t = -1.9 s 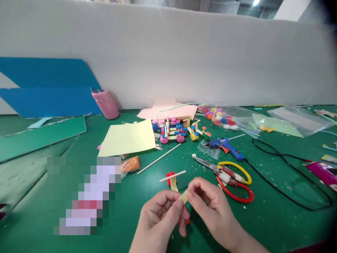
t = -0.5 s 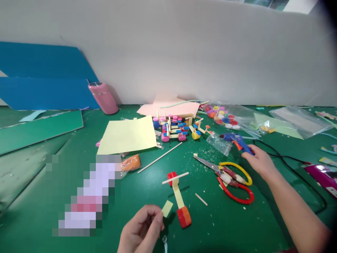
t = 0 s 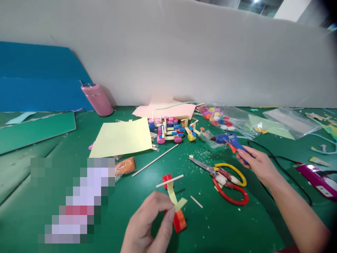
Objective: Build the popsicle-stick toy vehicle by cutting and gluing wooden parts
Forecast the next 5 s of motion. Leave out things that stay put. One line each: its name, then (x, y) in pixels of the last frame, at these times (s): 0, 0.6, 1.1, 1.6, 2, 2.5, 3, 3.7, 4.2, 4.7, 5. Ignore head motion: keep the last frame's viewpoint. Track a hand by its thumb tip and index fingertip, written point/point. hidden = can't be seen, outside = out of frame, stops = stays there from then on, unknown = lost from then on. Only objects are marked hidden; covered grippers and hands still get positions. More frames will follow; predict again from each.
blue hot glue gun: (232, 142) (227, 140) (252, 130) (263, 137) (209, 157) (182, 156) (179, 156) (175, 157) (176, 157) (178, 157) (180, 156)
small yellow paper strip: hidden (196, 146) (191, 153) (156, 152) (153, 174) (159, 172) stops
small clear plastic wrapper: (211, 140) (206, 147) (194, 147) (189, 146) stops
right hand: (236, 151)/(234, 152) (235, 150)/(232, 153) (258, 140)/(252, 143) (250, 155)/(249, 151) (211, 174)/(207, 174) (188, 167)/(186, 166) (185, 168)/(183, 165) (180, 168)/(181, 170) (181, 168)/(181, 169) (184, 168)/(181, 163) (186, 167)/(182, 161)

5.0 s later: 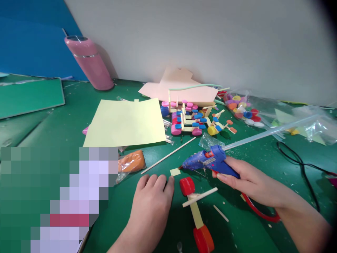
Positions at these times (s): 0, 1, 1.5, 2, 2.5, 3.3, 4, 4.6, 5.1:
blue hot glue gun: (212, 160) (212, 159) (214, 161) (214, 160) (213, 160) (205, 160) stops
right hand: (219, 175)/(208, 162) (218, 175)/(208, 164) (221, 178)/(216, 175) (221, 177)/(217, 175) (221, 176)/(215, 172) (211, 176)/(203, 168) (213, 178)/(206, 171) (215, 179)/(207, 171) (213, 176)/(208, 171)

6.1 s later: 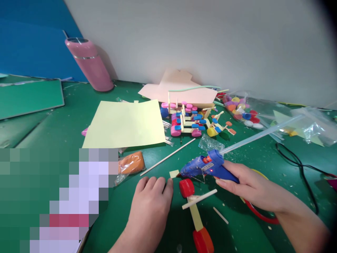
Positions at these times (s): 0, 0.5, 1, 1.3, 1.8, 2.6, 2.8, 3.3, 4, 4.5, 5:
blue hot glue gun: (210, 164) (211, 162) (209, 163) (207, 163) (211, 162) (211, 160) (211, 160) (211, 158) (253, 156) (237, 148) (237, 150)
right hand: (217, 181)/(214, 179) (218, 179)/(216, 178) (216, 179)/(213, 177) (213, 181)/(209, 177) (217, 178)/(214, 176) (218, 176)/(214, 174) (217, 175)/(213, 173) (219, 175)/(212, 166) (264, 165)/(256, 162) (247, 156)/(242, 153) (219, 160)/(214, 155)

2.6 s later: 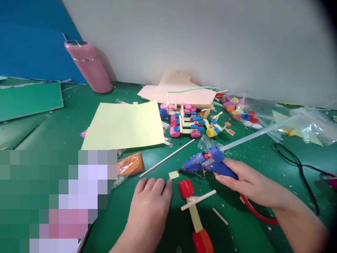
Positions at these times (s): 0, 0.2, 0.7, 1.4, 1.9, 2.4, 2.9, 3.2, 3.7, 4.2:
blue hot glue gun: (211, 160) (210, 160) (211, 158) (253, 156) (236, 148) stops
left hand: (164, 190)/(169, 183) (164, 190)/(169, 183) (164, 189)/(169, 182) (167, 188)/(170, 183) (168, 188)/(170, 185) (168, 187)/(169, 186) (165, 183)/(168, 186) (168, 181)/(169, 185) (170, 192)/(172, 187) (166, 192)/(171, 187)
right hand: (217, 177)/(213, 175) (216, 175)/(213, 173) (218, 175)/(211, 166) (263, 165)/(256, 162) (246, 156)/(241, 153) (218, 161)/(213, 155) (204, 166)/(198, 166) (204, 167)/(198, 167) (184, 170)/(180, 173) (183, 173)/(181, 177)

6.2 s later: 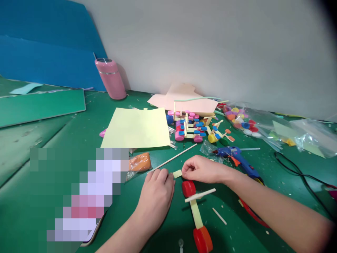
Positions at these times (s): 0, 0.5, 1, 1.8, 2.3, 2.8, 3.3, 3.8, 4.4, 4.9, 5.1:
small yellow paper strip: (177, 174) (181, 173) (213, 182) (218, 191) (215, 189) (216, 189) (216, 188) (217, 184) (218, 184) (216, 182) (216, 181)
left hand: (174, 179)/(173, 179) (173, 180)/(174, 179) (178, 178)/(180, 174) (216, 195)/(217, 199) (209, 194)/(219, 198) (206, 194)/(219, 195) (208, 195)/(220, 198) (215, 190)/(217, 193) (216, 190)/(218, 195) (211, 190)/(217, 192) (212, 190)/(217, 194)
right hand: (186, 176)/(186, 181) (189, 173)/(188, 177) (228, 180)/(226, 187) (229, 195)/(232, 206) (229, 197)/(225, 200) (233, 186)/(225, 186) (220, 190)/(210, 182) (223, 191)/(217, 176) (226, 199)/(214, 194) (224, 190)/(220, 193) (221, 187)/(218, 190)

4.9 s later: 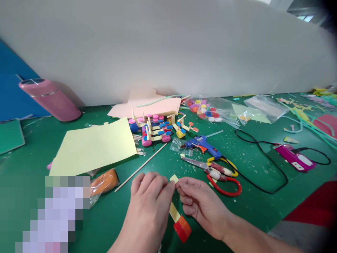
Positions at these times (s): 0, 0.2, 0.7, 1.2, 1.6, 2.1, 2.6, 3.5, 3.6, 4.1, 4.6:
right hand: (180, 185)/(179, 189) (177, 183)/(179, 185) (174, 185)/(176, 183) (180, 184)/(178, 183) (180, 188)/(172, 180) (177, 183)/(176, 187) (180, 174)/(175, 186) (178, 184)/(180, 188) (177, 185)/(180, 188) (177, 189)/(176, 183) (177, 186)/(175, 183)

